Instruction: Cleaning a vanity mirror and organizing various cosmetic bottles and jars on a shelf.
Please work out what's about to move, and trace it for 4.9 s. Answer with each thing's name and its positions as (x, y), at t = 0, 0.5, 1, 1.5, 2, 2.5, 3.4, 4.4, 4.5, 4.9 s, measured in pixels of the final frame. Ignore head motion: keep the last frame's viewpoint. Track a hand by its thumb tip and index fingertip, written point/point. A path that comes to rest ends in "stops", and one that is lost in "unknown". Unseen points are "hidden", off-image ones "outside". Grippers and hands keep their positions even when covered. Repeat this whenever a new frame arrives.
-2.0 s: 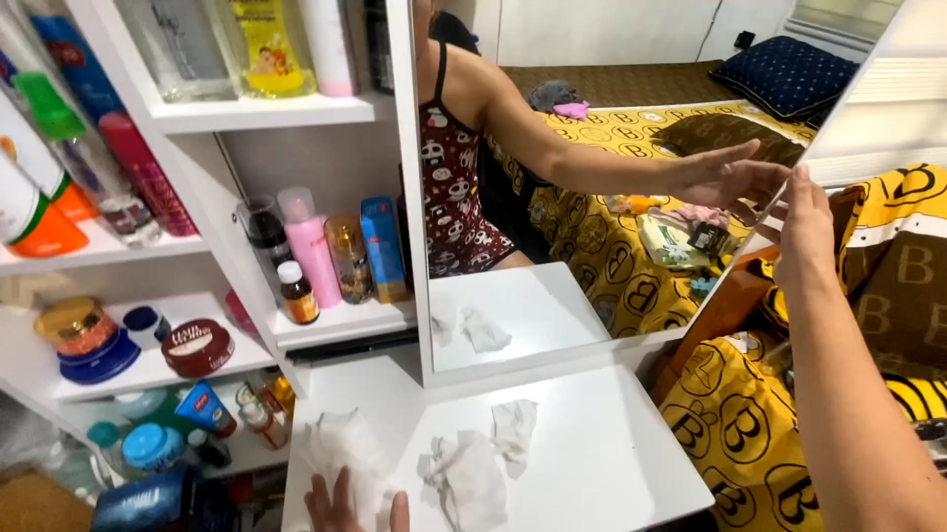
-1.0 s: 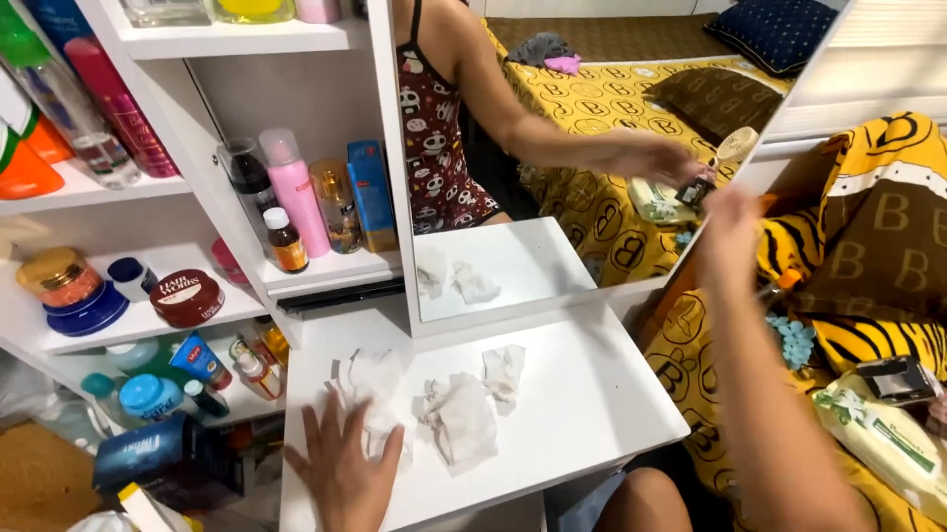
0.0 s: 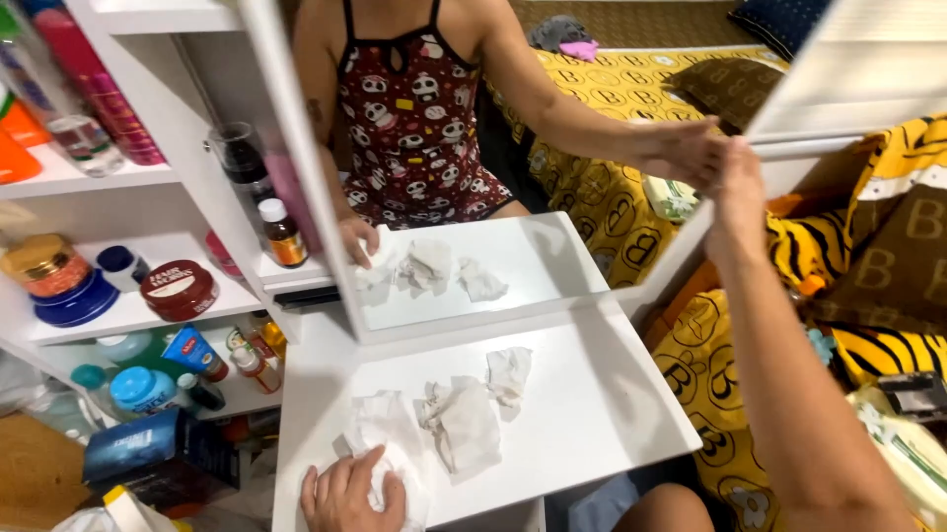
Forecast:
white-framed sliding mirror: (511, 148) (407, 143) (435, 184) stops
large white wipe: (382, 443) (388, 448) (383, 460) (324, 487) (353, 492) hidden hidden hidden hidden (362, 445)
crumpled soiled wipe: (462, 421) (462, 421) (462, 421) (462, 421) (463, 420) (396, 401) hidden (623, 373) (603, 386) (508, 446)
paper tag with string: hidden hidden hidden (400, 456) (400, 456) (415, 468) outside (397, 416) (405, 415) (395, 416)
left hand: (389, 479)/(378, 452) (394, 486)/(380, 455) (396, 485)/(371, 462) (344, 482)/(320, 469) (368, 485)/(349, 471) outside/(403, 467) outside (373, 447)/(380, 422) (380, 450)/(387, 415) (379, 444)/(382, 403)
right hand: (741, 141)/(715, 138) (648, 162)/(641, 147) (620, 250)/(637, 227) (511, 411)/(478, 378) (477, 424)/(462, 417) (412, 415)/(395, 390) (317, 425)/(303, 409) (634, 374)/(623, 354) (622, 401)/(617, 378) (533, 483)/(510, 439)

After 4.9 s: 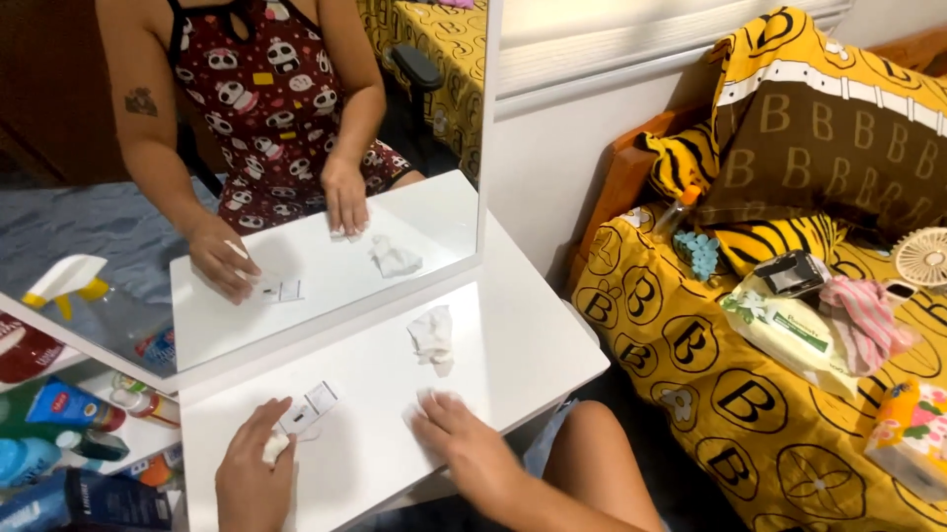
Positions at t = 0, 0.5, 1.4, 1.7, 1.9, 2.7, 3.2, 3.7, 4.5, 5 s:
large white wipe: (275, 446) (344, 396) hidden hidden hidden hidden hidden hidden hidden hidden
crumpled soiled wipe: (422, 406) (394, 427) (511, 345) (534, 337) (511, 328) (488, 259) (478, 318) (465, 388) (493, 359) (400, 418)
small crumpled wipe: (432, 338) (432, 338) (432, 338) (437, 332) (442, 333) (438, 333) (441, 329) (431, 319) (439, 324) (439, 324)
left hand: (295, 440)/(288, 400) (353, 386)/(352, 351) (408, 372)/(422, 337) (415, 369)/(425, 335) (427, 374)/(437, 340) (430, 371)/(432, 354) (434, 370)/(434, 351) (422, 361)/(424, 338) (561, 502)/(557, 476) unknown
right hand: (454, 433)/(424, 399) (425, 452)/(396, 435) (533, 368)/(511, 344) (541, 334)/(525, 329) (518, 331)/(513, 326) (501, 263)/(489, 259) (488, 224)/(482, 221) (507, 383)/(488, 368) (518, 378)/(511, 351) (431, 449)/(399, 407)

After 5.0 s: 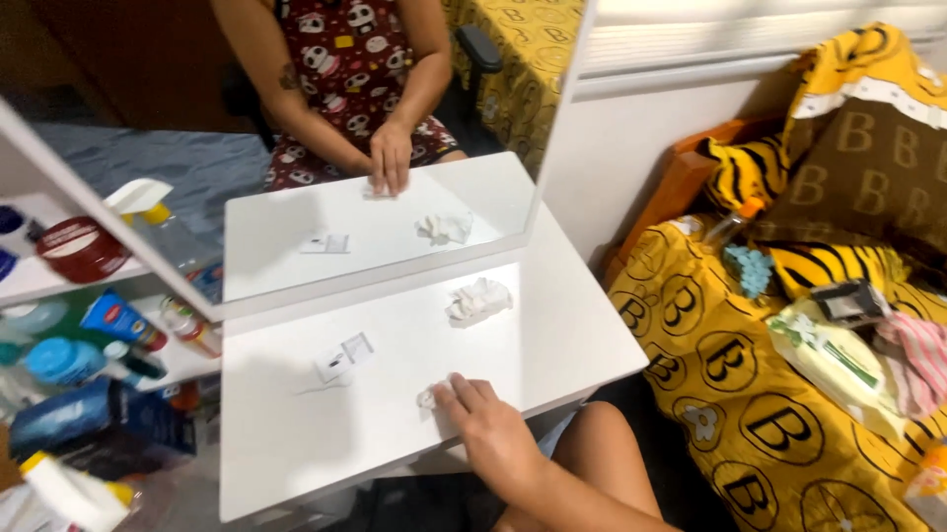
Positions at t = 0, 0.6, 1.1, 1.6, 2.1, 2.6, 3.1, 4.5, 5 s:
large white wipe: hidden (362, 459) (378, 493) (392, 526) outside (375, 515) (437, 467) (403, 408) (438, 355)
crumpled soiled wipe: (431, 399) (435, 416) (338, 322) (403, 369) (484, 428) (577, 371) (592, 356) (492, 390) (548, 378)
right hand: (456, 435)/(431, 388) (454, 416)/(430, 410) (358, 309)/(348, 307) (322, 458)/(301, 450) (496, 437)/(475, 432) (597, 377)/(570, 367) (600, 351)/(583, 341) (533, 378)/(516, 369) (572, 406)/(557, 377)

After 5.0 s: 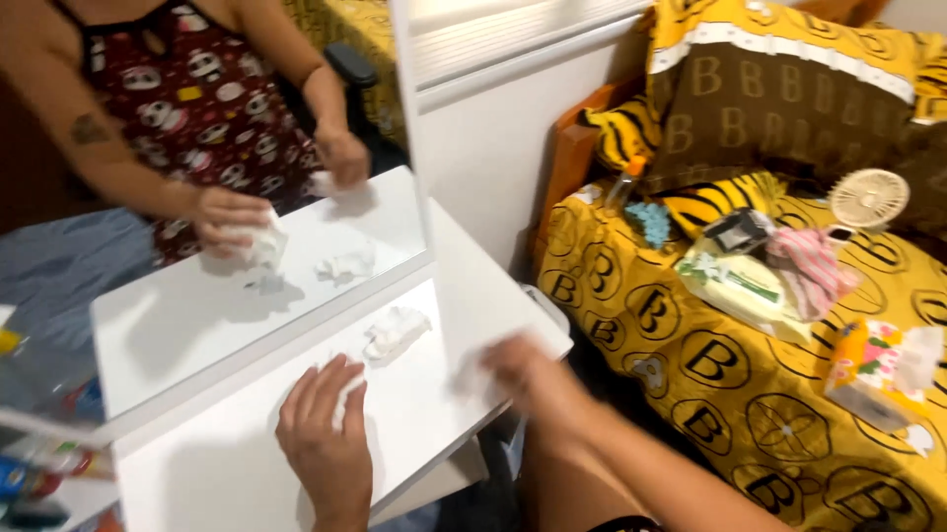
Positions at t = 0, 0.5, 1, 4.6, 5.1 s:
crumpled soiled wipe: (471, 378) (462, 264) hidden (375, 456) (375, 456)
clear trigger spray bottle: hidden hidden hidden (517, 278) (356, 438)
left hand: (358, 390)/(356, 370) (420, 395)/(411, 376) (439, 386)/(423, 369) unknown
right hand: (498, 398)/(479, 374) (471, 271)/(464, 266) (438, 206)/(437, 208) (527, 140)/(565, 146) unknown

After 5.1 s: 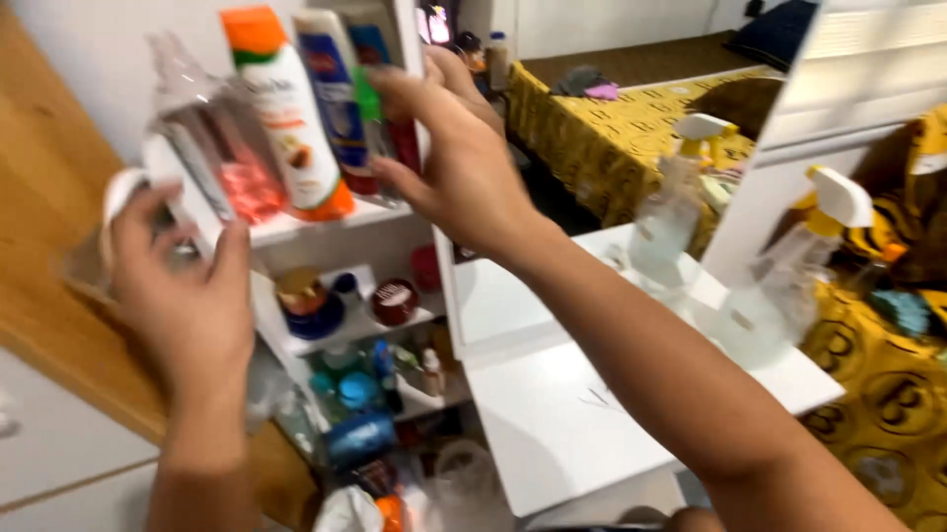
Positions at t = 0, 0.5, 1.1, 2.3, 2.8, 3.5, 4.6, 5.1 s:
clear bottle of pink liquid: (222, 148) (221, 148) (248, 175) (546, 363) stops
orange-capped SkinWhite lotion bottle: (284, 118) (289, 126) (505, 222) (586, 326) stops
orange-capped SkinWhite lotion bottle: hidden hidden (292, 101) (292, 101) (261, 107) (481, 379) (497, 375) (497, 375)
small clear spray bottle with green cap: (376, 136) (376, 136) (376, 136) (376, 136) (475, 233) (608, 365) (583, 379) (583, 379)
white and dark blue Myra tube: (337, 100) (337, 100) (337, 100) (337, 100) (337, 100) (337, 100) (336, 101) (192, 71)
light blue Myra tube: (370, 52) (370, 52) (370, 52) (370, 52) (370, 52) (370, 52) (370, 52) (367, 138)
left hand: (244, 231)/(167, 193) (250, 138)/(130, 105) (318, 207)/(244, 183) (281, 126)/(200, 78) (284, 126)/(225, 97) (492, 395)/(461, 366) (365, 94)/(272, 24) (250, 107)/(102, 23)
right hand: (378, 168)/(377, 73) (259, 93)/(269, 3) (497, 211)/(544, 103) (528, 194)/(551, 119) (363, 126)/(343, 58) (603, 367)/(597, 344) (492, 150)/(489, 97) (321, 34)/outside

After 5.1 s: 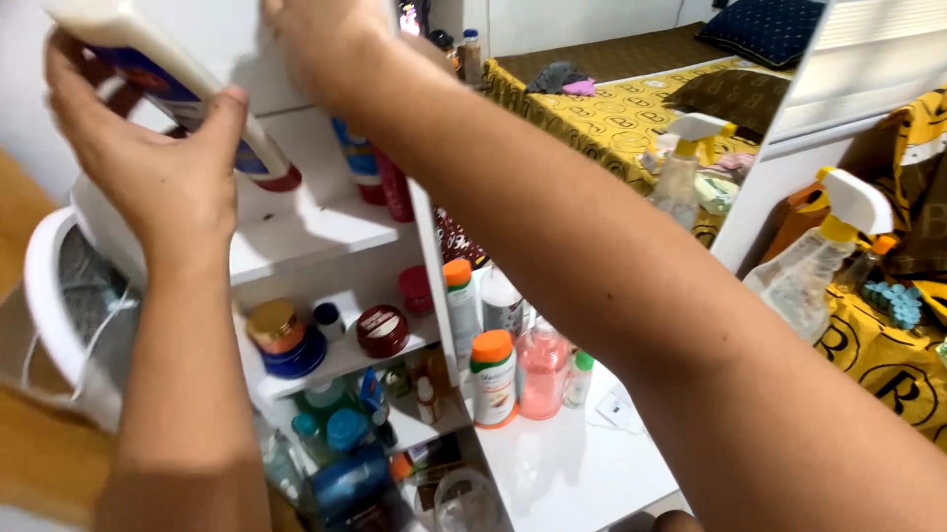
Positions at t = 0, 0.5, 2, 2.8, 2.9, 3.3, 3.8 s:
white and dark blue Myra tube: (178, 92) (81, 231) (638, 363) (607, 363) stops
light blue Myra tube: (355, 148) (268, 137) (637, 329) (640, 376) stops
left hand: (237, 124)/(86, 48) (199, 247)/(63, 194) (639, 429)/(606, 366) (602, 466)/(588, 432) (618, 472)/(605, 440) outside/(781, 471) (760, 475)/(750, 446)
right hand: (304, 48)/(284, 8) (293, 82)/(352, 77) (616, 378)/(646, 357) (760, 455)/(778, 431) (760, 475)/(766, 453) (876, 432)/(838, 414) outside

